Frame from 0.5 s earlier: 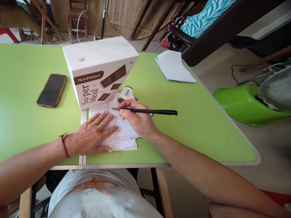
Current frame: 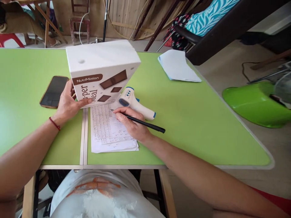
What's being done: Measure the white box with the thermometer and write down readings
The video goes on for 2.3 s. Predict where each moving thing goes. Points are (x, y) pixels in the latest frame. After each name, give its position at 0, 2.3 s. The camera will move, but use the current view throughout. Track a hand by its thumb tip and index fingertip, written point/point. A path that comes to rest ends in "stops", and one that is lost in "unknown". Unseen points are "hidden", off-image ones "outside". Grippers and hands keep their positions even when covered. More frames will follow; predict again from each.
white NutriMotion box: (102, 74) (112, 77)
left hand: (95, 102)/(83, 83) (111, 138)/(114, 129)
right hand: (116, 115)/(113, 115) (118, 118)/(121, 120)

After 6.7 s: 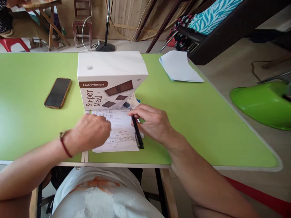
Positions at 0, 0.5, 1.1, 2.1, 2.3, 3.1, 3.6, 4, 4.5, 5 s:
white NutriMotion box: (110, 82) (109, 82) (106, 78) (116, 95) (116, 95) (116, 95) (104, 76) (98, 77) (100, 78) (103, 77)
white and blue infrared thermometer: (133, 102) (133, 102) (159, 87) (137, 112) (137, 113) (137, 113) (155, 93) (133, 100) (132, 103) (131, 104)
black pen: (137, 130) (107, 131) (107, 131) (107, 131) (107, 131) (107, 131) (107, 131) (107, 131) (107, 131) (142, 108)
right hand: (131, 117)/(127, 119) (128, 115)/(127, 112) (142, 101)/(147, 94) (129, 126)/(124, 126) (129, 127)/(121, 128) (129, 128)/(120, 127) (140, 108)/(140, 104) (128, 108)/(131, 105) (127, 112)/(128, 106) (128, 120)/(132, 120)

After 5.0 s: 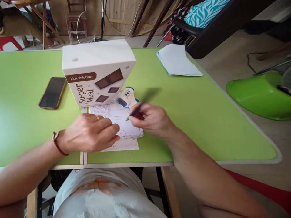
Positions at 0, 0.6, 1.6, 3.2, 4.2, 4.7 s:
black pen: (141, 106) (142, 119) (136, 122) (139, 122) (139, 121) (146, 123)
left hand: (116, 133)/(112, 132) (108, 136)/(110, 133) (108, 136)/(109, 133) (107, 135)/(109, 136) stops
right hand: (127, 118)/(131, 118) (119, 118)/(121, 119) (116, 119)/(120, 122) (118, 119)/(121, 122) (119, 118)/(122, 122) (126, 115)/(124, 115)

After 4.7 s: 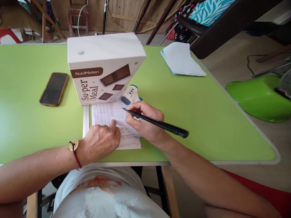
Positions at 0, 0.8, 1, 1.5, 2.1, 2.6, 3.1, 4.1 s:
white NutriMotion box: (104, 70) (104, 70) (100, 73) (100, 74) (110, 86) stops
white and blue infrared thermometer: (133, 97) (133, 97) (134, 99) (160, 75) (143, 106) (134, 105) (133, 107) (131, 107)
black pen: (156, 122) (114, 131) (107, 134) stops
left hand: (108, 133)/(111, 135) (65, 67)/(53, 59) (81, 78)/(70, 62) (95, 95)/(83, 77) (101, 98)/(90, 89) (102, 100)/(91, 88) (105, 101)/(94, 89) (106, 104)/(94, 89)
right hand: (129, 113)/(127, 114) (125, 122)/(120, 123) (129, 109)/(131, 102) (142, 87)/(144, 82) (122, 121)/(125, 117) (115, 118)/(117, 113) (116, 119)/(121, 121) (115, 119)/(120, 121)

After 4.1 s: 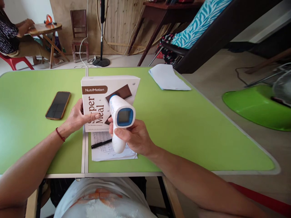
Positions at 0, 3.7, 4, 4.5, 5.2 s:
white NutriMotion box: (108, 103) (103, 89) stops
white and blue infrared thermometer: (121, 120) (130, 115) stops
black pen: (103, 144) (138, 133) stops
left hand: (103, 117)/(94, 104) (106, 143)/(108, 148) stops
right hand: (110, 130)/(116, 132) (118, 130)/(120, 133) stops

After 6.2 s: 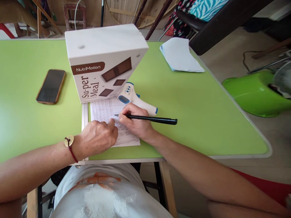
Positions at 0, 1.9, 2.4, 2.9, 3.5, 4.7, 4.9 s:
white NutriMotion box: (104, 65) (104, 65) (104, 65) (103, 69) (102, 73) (107, 85) (107, 85)
white and blue infrared thermometer: (134, 99) (134, 99) (130, 94) (127, 95) (177, 90) (128, 105) (128, 105)
black pen: (146, 119) (116, 122) stops
right hand: (119, 115)/(123, 118) (128, 119)/(129, 124) (127, 105)/(125, 100) (127, 103)/(129, 99) (149, 116)/(141, 107) (114, 117)/(113, 116) (114, 117)/(113, 117)

